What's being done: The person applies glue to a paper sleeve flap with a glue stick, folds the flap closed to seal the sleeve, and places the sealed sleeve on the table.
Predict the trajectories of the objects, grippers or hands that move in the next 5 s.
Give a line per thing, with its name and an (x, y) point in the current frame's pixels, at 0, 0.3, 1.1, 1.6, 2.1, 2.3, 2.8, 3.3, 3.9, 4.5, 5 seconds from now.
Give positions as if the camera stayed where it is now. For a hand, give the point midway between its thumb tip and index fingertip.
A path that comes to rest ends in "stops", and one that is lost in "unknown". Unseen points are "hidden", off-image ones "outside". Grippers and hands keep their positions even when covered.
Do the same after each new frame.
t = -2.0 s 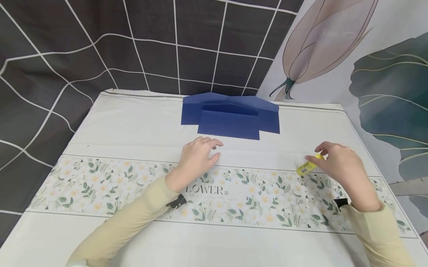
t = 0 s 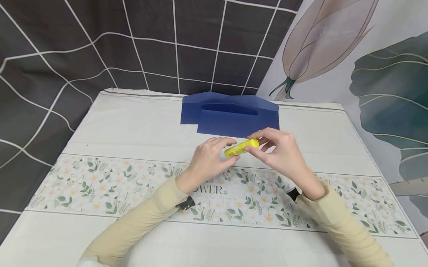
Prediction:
yellow glue stick: (238, 149) (236, 150) (233, 154) (233, 154) (231, 155) (232, 155) (232, 157) (229, 156) (229, 151) (229, 152) (234, 152)
yellow glue stick cap: (253, 144) (252, 144) (249, 148) (249, 149) (249, 151) (250, 151) (255, 149) (274, 141) (295, 159) (298, 169) (299, 169)
right hand: (251, 145) (250, 146) (249, 150) (248, 150) (249, 151) (250, 152) (258, 150) (277, 142) (296, 162) (298, 173) (280, 151)

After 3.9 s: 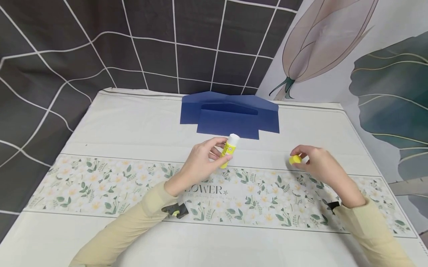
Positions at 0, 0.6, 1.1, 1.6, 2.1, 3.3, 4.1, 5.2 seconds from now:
yellow glue stick: (229, 151) (229, 152) (234, 152) (238, 141) (239, 139) (238, 139) stops
yellow glue stick cap: (295, 159) (299, 169) stops
left hand: (233, 149) (234, 148) (239, 148) (239, 139) stops
right hand: (296, 162) (298, 172) (280, 151) (254, 152) (254, 151) (251, 149) (252, 152) (251, 153)

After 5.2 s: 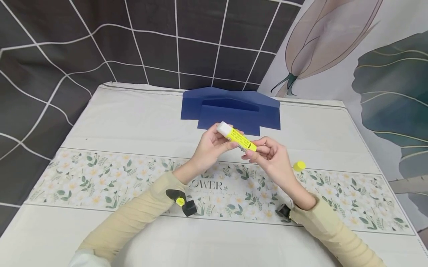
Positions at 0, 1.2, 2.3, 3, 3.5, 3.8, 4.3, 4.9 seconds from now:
yellow glue stick: (237, 137) (247, 136) (253, 143) (254, 147) (255, 148) (256, 148) (260, 147) (262, 150)
dark blue paper sleeve: (229, 117) (229, 117) (229, 117) (229, 117) (231, 116) (231, 117) (234, 125) (232, 143)
left hand: (238, 136) (242, 134) (213, 101) (208, 100) (209, 101) (209, 101) (209, 107) (205, 122)
right hand: (252, 150) (261, 141) (267, 146) (267, 150) (268, 151) (269, 151) (273, 149) (276, 151)

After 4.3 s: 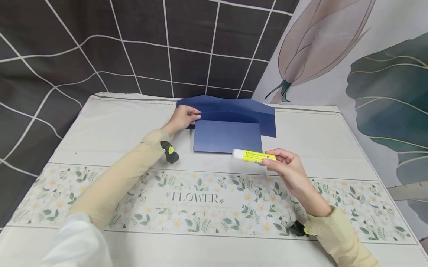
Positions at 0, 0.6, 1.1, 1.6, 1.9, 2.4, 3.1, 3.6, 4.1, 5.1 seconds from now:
yellow glue stick: (254, 156) (257, 160) (258, 160) (260, 160) (259, 160) (258, 159) (257, 157) (258, 154) (252, 158) (262, 162)
dark blue paper sleeve: (227, 134) (226, 153) (226, 165) (226, 174) stops
left hand: (202, 115) (199, 131) (199, 143) (200, 152) (200, 153) (200, 151) (201, 153) (223, 199) (222, 206) (222, 205)
right hand: (268, 159) (271, 161) (272, 162) (274, 162) (274, 162) (273, 161) (272, 157) (270, 151) (259, 153) (261, 158)

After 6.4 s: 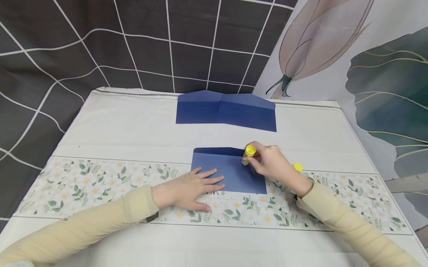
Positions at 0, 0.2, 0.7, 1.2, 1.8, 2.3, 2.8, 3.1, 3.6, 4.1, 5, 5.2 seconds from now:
yellow glue stick: (248, 155) (243, 154) (221, 152) (207, 150) (198, 149) (208, 151) (199, 151) (209, 151) (192, 150) (224, 152) (267, 156) (265, 156)
right hand: (248, 155) (242, 154) (220, 152) (206, 152) (196, 152) (207, 153) (198, 153) (207, 153) (191, 152) (223, 153) (267, 158) (266, 157)

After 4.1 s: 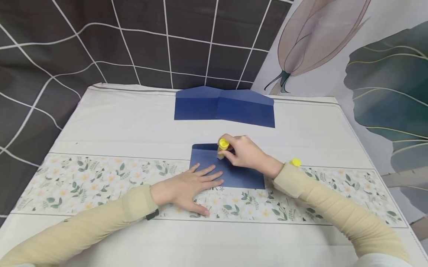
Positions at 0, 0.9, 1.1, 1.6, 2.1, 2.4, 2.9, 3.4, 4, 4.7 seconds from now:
yellow glue stick: (223, 148) (266, 152) (264, 152) (241, 150) (213, 147) (198, 147) (190, 146) (217, 151) (227, 153) (229, 155)
right hand: (221, 149) (265, 154) (265, 153) (240, 151) (211, 150) (197, 149) (189, 147) (215, 153) (225, 155) (227, 156)

